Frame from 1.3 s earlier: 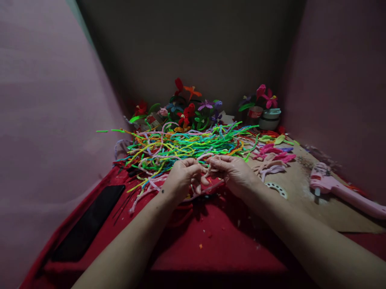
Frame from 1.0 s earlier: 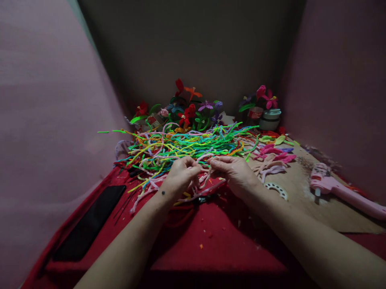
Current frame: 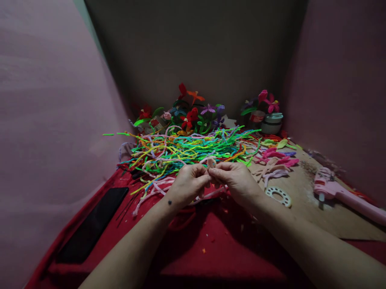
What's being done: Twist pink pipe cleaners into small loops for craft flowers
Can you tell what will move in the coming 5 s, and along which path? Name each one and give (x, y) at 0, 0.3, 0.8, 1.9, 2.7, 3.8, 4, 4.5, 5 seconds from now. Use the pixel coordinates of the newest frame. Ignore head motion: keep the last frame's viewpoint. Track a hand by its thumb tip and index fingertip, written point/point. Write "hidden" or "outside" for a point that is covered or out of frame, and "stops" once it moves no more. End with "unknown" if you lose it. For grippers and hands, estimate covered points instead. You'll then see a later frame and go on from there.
pale pink pipe cleaner petal: (210, 165) (209, 167) (207, 178) (208, 176) (214, 171) (209, 171) (208, 173) (212, 172) (213, 171)
left hand: (212, 178)/(209, 183) (210, 172)/(210, 168) (209, 176)/(209, 179) (210, 170)/(209, 177) (209, 174)/(208, 179) (208, 168)/(211, 171) (208, 173)/(208, 181) (210, 173)/(207, 178) (212, 169)/(214, 185)
right hand: (210, 170)/(213, 181) (206, 174)/(212, 183) (204, 184)/(212, 194) (204, 179)/(208, 190) (213, 165)/(215, 170) (213, 170)/(213, 174) (211, 171)/(209, 176) (214, 172)/(223, 176) (214, 170)/(216, 176)

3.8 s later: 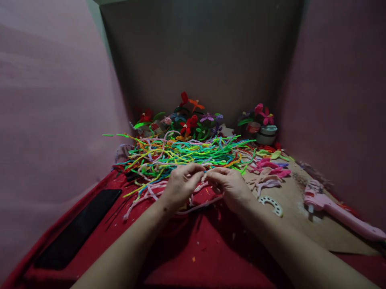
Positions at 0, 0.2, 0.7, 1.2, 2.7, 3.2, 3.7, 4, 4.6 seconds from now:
pale pink pipe cleaner petal: (204, 176) (204, 178) (208, 177) (208, 176) (270, 173) (268, 172) (265, 171) stops
left hand: (204, 173)/(207, 177) (204, 178)/(203, 186) (206, 179)/(203, 183) (208, 174)/(209, 190) (265, 175)/(258, 175) (264, 173)/(258, 171) (230, 167)/(230, 168) (175, 154)/(174, 146) (203, 155)/(207, 152)
right hand: (209, 175)/(208, 179) (207, 176)/(205, 181) (210, 178)/(218, 182) (210, 175)/(211, 182) unknown

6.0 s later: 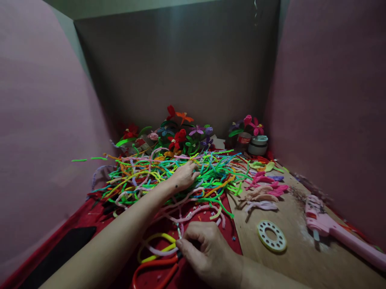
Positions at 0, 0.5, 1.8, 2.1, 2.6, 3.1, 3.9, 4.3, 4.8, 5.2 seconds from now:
pale pink pipe cleaner: hidden (193, 162) (163, 203) (171, 222) (161, 205) (180, 220) (203, 201) (200, 204) (189, 202) (188, 189)
left hand: (199, 173)/(199, 170) (191, 168)/(193, 170) (157, 204)/(161, 207) (140, 266)/(148, 272) (112, 212)/(111, 214) (127, 208)/(110, 230) (203, 199)/(198, 183) (201, 184)/(196, 185) (178, 176)/(171, 181) (173, 177)/(170, 183)
right hand: (180, 245)/(190, 258) (180, 244)/(192, 256) (186, 186)/(179, 192) (198, 180)/(190, 184) (208, 187)/(205, 181) (223, 185)/(219, 188) (214, 198)/(208, 200) (210, 206)/(203, 206) (203, 202)/(198, 209) (196, 213)/(196, 194)

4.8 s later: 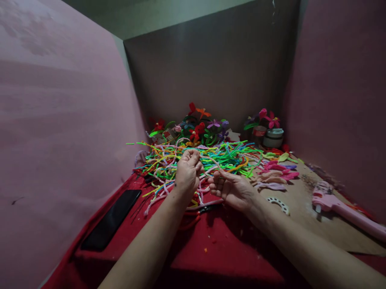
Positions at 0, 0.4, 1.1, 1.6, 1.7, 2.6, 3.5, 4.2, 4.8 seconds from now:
pale pink pipe cleaner: (209, 170) (208, 163) (220, 152) (216, 158) (216, 158) (211, 163) (210, 161) (213, 169) (215, 170)
left hand: (201, 151)/(196, 155) (197, 153)/(195, 158) (194, 156)/(191, 157) (217, 164)/(215, 167) (218, 166)/(216, 169) (219, 169)/(221, 173) (219, 167)/(219, 171) (218, 167)/(215, 172) (220, 169)/(216, 174)
right hand: (219, 172)/(215, 176) (214, 179)/(214, 167) (226, 168)/(226, 174) (221, 174)/(220, 180) (220, 174)/(220, 181) (219, 179)/(213, 182) (218, 178)/(216, 183) stops

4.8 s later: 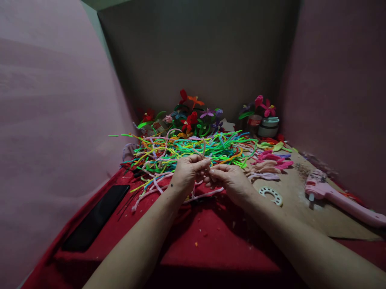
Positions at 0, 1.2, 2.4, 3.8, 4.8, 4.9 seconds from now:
pale pink pipe cleaner: (206, 161) (211, 168) (210, 163) (212, 172) (211, 176) (211, 176)
left hand: (211, 160)/(207, 166) (211, 170)/(211, 174) (215, 167)/(210, 172) (212, 167)/(211, 174) (212, 170)/(210, 176) (213, 170)/(212, 175)
right hand: (209, 171)/(208, 176) (211, 171)/(216, 178) (214, 170)/(214, 179) (213, 173)/(214, 182) stops

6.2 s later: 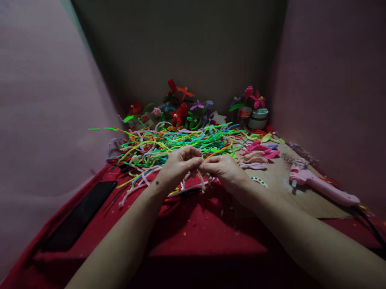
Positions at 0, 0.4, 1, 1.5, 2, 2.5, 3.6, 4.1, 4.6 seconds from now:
pale pink pipe cleaner: (200, 170) (207, 166) (207, 165) (207, 163) (206, 163) (205, 160) (208, 164) stops
left hand: (205, 159)/(201, 157) (209, 165)/(206, 177) (211, 169)/(206, 179) (209, 170)/(203, 180) (207, 170)/(208, 173) (206, 160)/(204, 161) (205, 166)/(208, 170) (213, 165)/(204, 163) (201, 174)/(202, 173)
right hand: (200, 168)/(203, 174) (203, 158)/(205, 162) (205, 155)/(206, 164) (207, 153)/(207, 163) (208, 151)/(209, 159) (206, 153)/(209, 164) (207, 158)/(208, 164) (207, 156)/(207, 160) (207, 156)/(206, 162)

